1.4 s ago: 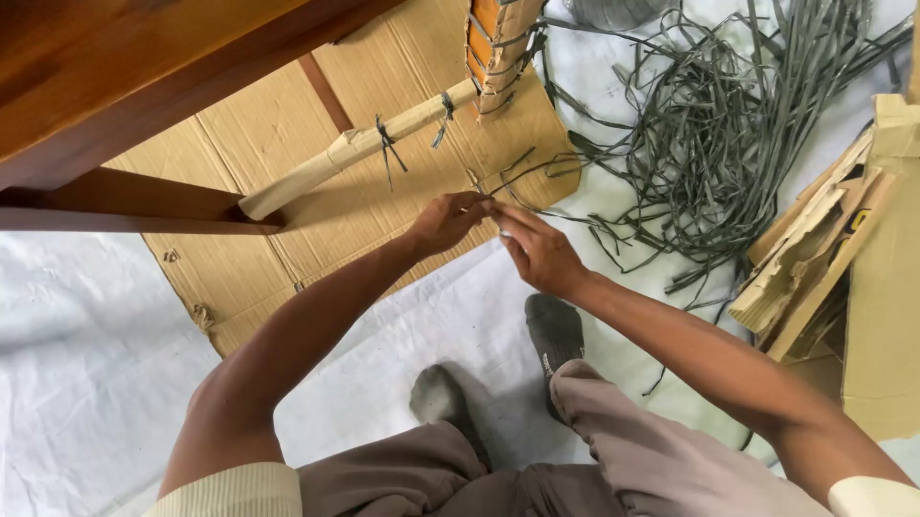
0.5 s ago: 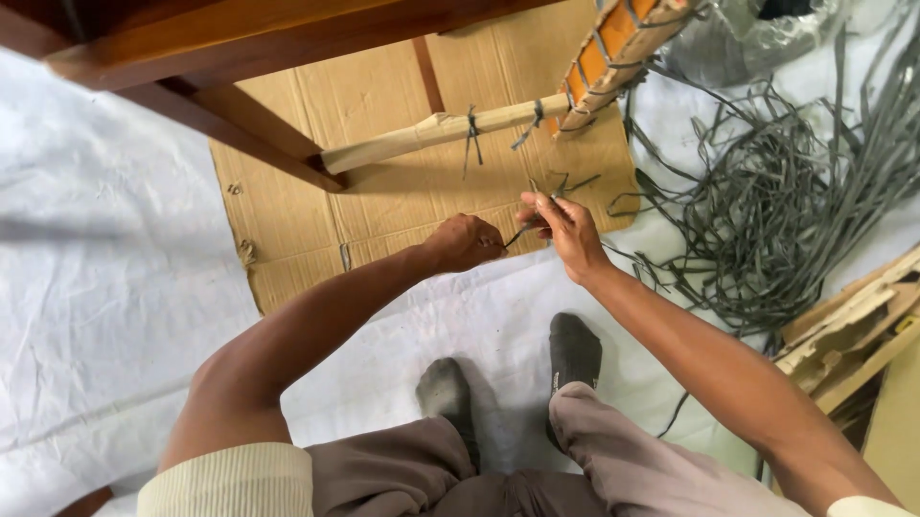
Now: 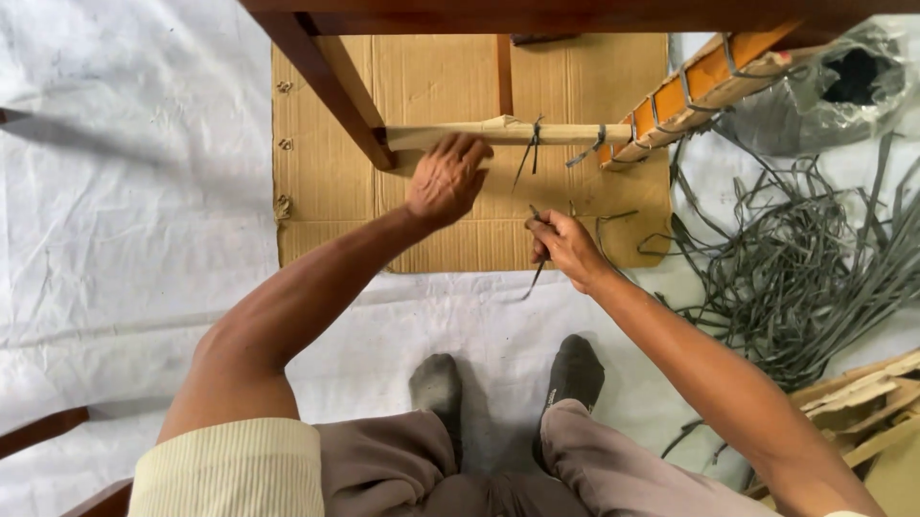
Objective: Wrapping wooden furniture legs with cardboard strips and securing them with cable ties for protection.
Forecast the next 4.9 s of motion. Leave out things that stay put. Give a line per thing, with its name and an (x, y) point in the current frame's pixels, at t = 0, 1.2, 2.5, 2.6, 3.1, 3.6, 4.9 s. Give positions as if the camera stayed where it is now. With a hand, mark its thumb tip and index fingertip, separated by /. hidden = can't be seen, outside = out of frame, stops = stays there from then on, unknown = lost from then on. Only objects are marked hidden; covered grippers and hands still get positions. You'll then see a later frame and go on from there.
short dark gray tie strip: (542, 251) (480, 188) (487, 120) (487, 121) (484, 127) (482, 128) (483, 143)
left hand: (483, 170)/(486, 156) (479, 106)/(458, 132) (483, 124)/(479, 127) (479, 126)/(475, 128) (472, 128)/(469, 130) (475, 122)/(466, 127) (485, 131)/(484, 133)
right hand: (532, 221)/(527, 225) (478, 148)/(482, 144) (491, 90)/(489, 109) (491, 93)/(490, 111) (479, 74)/(484, 106) (489, 180)/(496, 168) (493, 173)/(500, 176)

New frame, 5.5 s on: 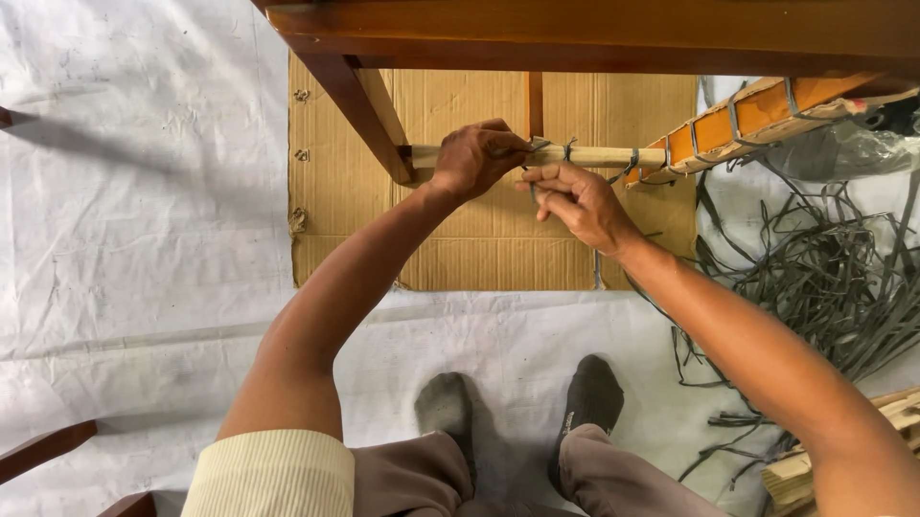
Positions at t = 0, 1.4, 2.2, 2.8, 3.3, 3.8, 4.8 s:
short dark gray tie strip: (525, 168) (526, 161) (519, 155) (512, 159) (517, 161) (512, 151) (517, 150)
left hand: (523, 159)/(528, 154) (512, 159)/(518, 153) (518, 159)/(514, 155) (499, 131)/(492, 136) (498, 125)/(494, 128) (509, 135)/(501, 140) (501, 158)/(504, 153)
right hand: (539, 192)/(523, 180) (531, 156)/(536, 154) (523, 149)/(522, 151) (531, 186)/(529, 182) (529, 192)/(529, 195) (517, 153)/(515, 148) (519, 156)/(522, 158)

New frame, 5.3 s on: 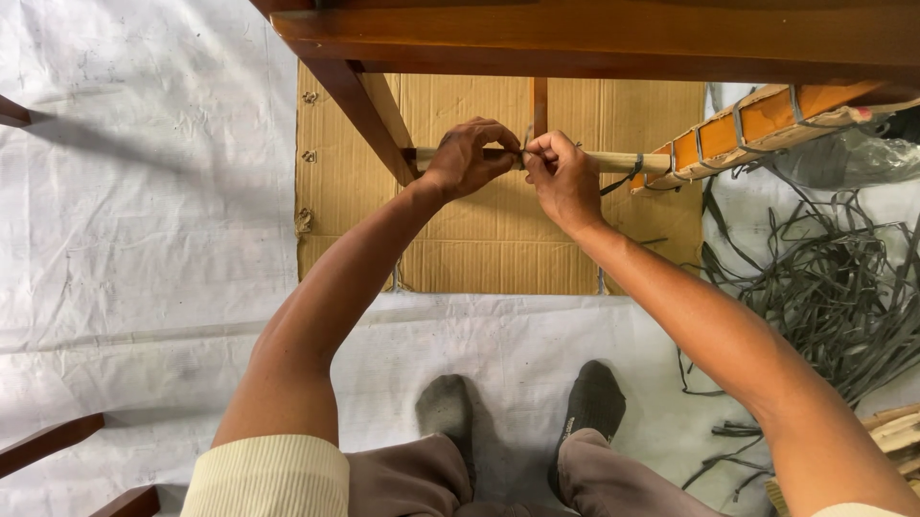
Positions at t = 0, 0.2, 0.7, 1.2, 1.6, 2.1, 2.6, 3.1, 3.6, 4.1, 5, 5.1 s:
left hand: (509, 161)/(513, 157) (511, 160)/(513, 155) (512, 159)/(515, 152) (512, 162)/(513, 155) (510, 155)/(513, 151) (509, 162)/(514, 155) (507, 161)/(510, 156) (505, 157)/(508, 151) (509, 157)/(510, 150) (523, 165)/(519, 149) (585, 234)/(589, 215) (597, 248)/(600, 234)
right hand: (527, 158)/(529, 155) (528, 157)/(526, 154) (528, 163)/(527, 159) (526, 168)/(526, 164) (529, 169)/(523, 165) (527, 166)/(520, 163) (524, 164)/(520, 159) (525, 177)/(529, 173) (527, 190)/(530, 189) (538, 204)/(542, 200) (587, 286)/(587, 285) (597, 297)/(596, 296)

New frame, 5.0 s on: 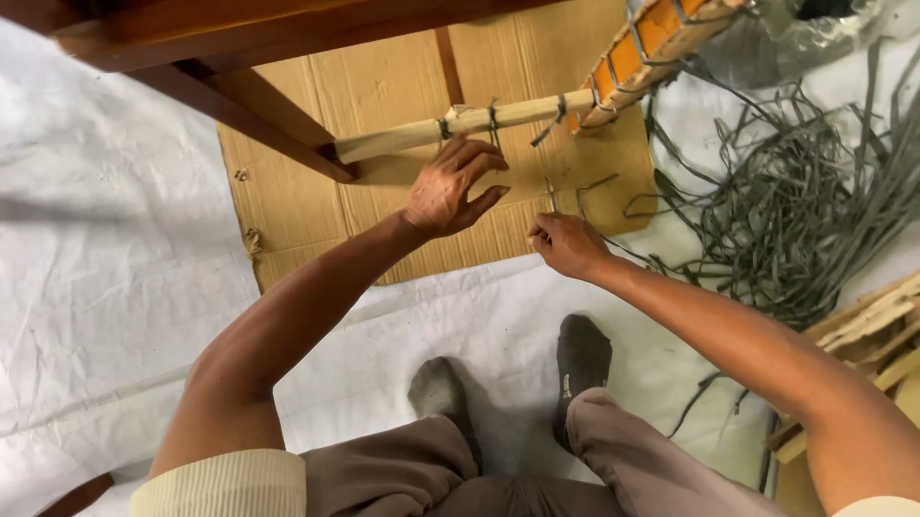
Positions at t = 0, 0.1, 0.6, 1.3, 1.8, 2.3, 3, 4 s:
dark gray tie strip with frayed end: (581, 200) (581, 200) (581, 200) (592, 219) (550, 240) (527, 229) (466, 215) (477, 238)
left hand: (507, 188)/(506, 168) (523, 199)/(522, 185) (558, 229)/(560, 221) (547, 231)/(550, 221) (555, 234)/(554, 232) (523, 230)/(524, 232) (447, 195)/(444, 200) (405, 160)/(401, 133)
right hand: (534, 240)/(535, 240) (546, 250)/(547, 249) (615, 263)/(615, 252) (616, 274)/(612, 249) (560, 280)/(549, 258) (535, 237)/(529, 218) (479, 234)/(478, 246) (466, 243)/(475, 250)

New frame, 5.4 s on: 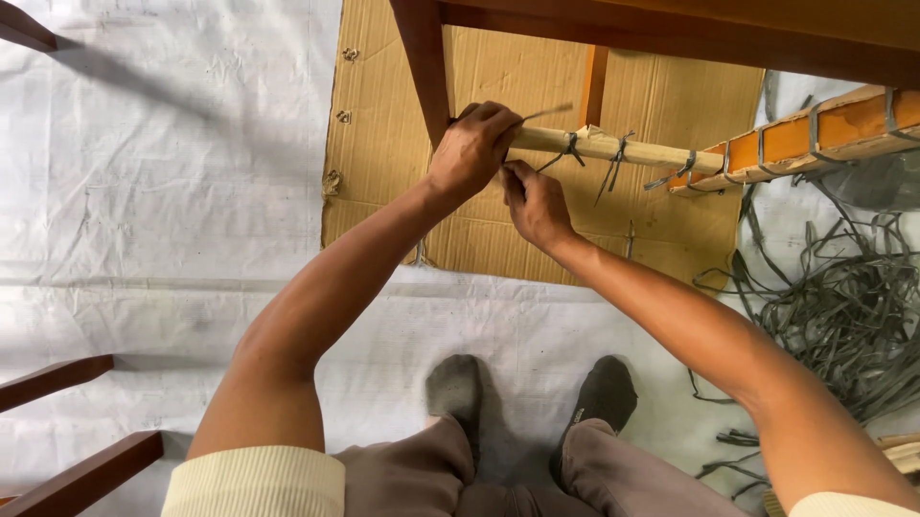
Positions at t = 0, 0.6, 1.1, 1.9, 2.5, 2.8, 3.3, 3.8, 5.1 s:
dark gray tie strip with frayed end: (505, 151) (511, 133) (511, 122) (511, 106) (510, 113) (507, 132) (506, 134) (508, 136) (533, 124)
left hand: (510, 131)/(518, 124) (506, 130)/(504, 131) (509, 123)/(507, 118) (511, 101)/(501, 106) (515, 105)/(512, 109) (519, 110)/(517, 113) (516, 105)/(514, 113) (515, 111)/(518, 115) (519, 135)/(525, 130)
right hand: (502, 175)/(497, 178) (508, 100)/(509, 120) (530, 83)/(512, 94) (491, 151)/(497, 134) (498, 156)/(494, 169) (505, 162)/(503, 178) (507, 176)/(506, 194) (507, 183)/(516, 194) (538, 109)/(545, 115)

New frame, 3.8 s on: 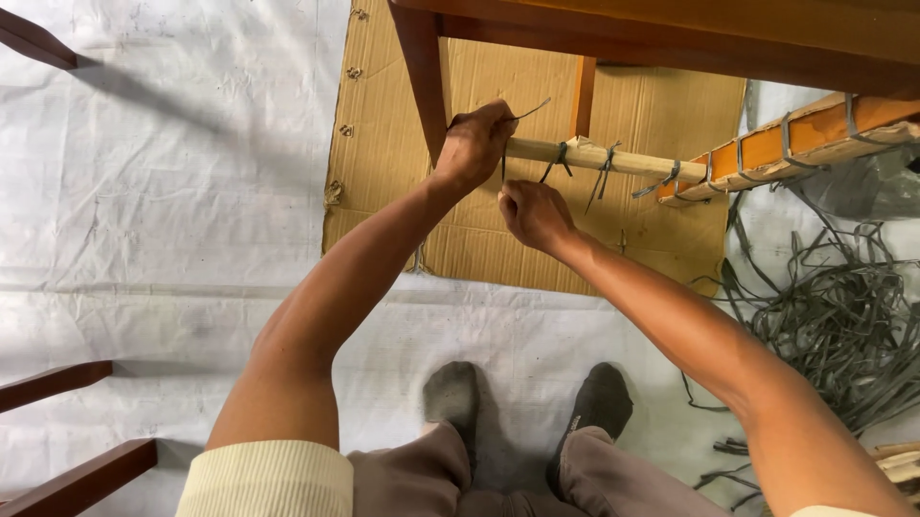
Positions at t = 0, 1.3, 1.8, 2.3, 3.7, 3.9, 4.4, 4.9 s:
dark gray tie strip with frayed end: (505, 151) (528, 140) (527, 135) (523, 133) (514, 142) (510, 143) (509, 144) (517, 145)
left hand: (511, 127)/(514, 131) (516, 150)/(521, 145) (518, 146)/(518, 144) (519, 132)/(515, 138) (502, 141)/(514, 107) (506, 140)/(514, 109) (512, 111)/(511, 119) (523, 140)/(516, 139)
right hand: (504, 195)/(513, 206) (534, 125)/(540, 130) (533, 119)/(538, 122) (535, 144)/(531, 137) (522, 148)/(518, 142) (517, 149)/(514, 145) (517, 154)/(511, 148) (520, 144)/(514, 142)

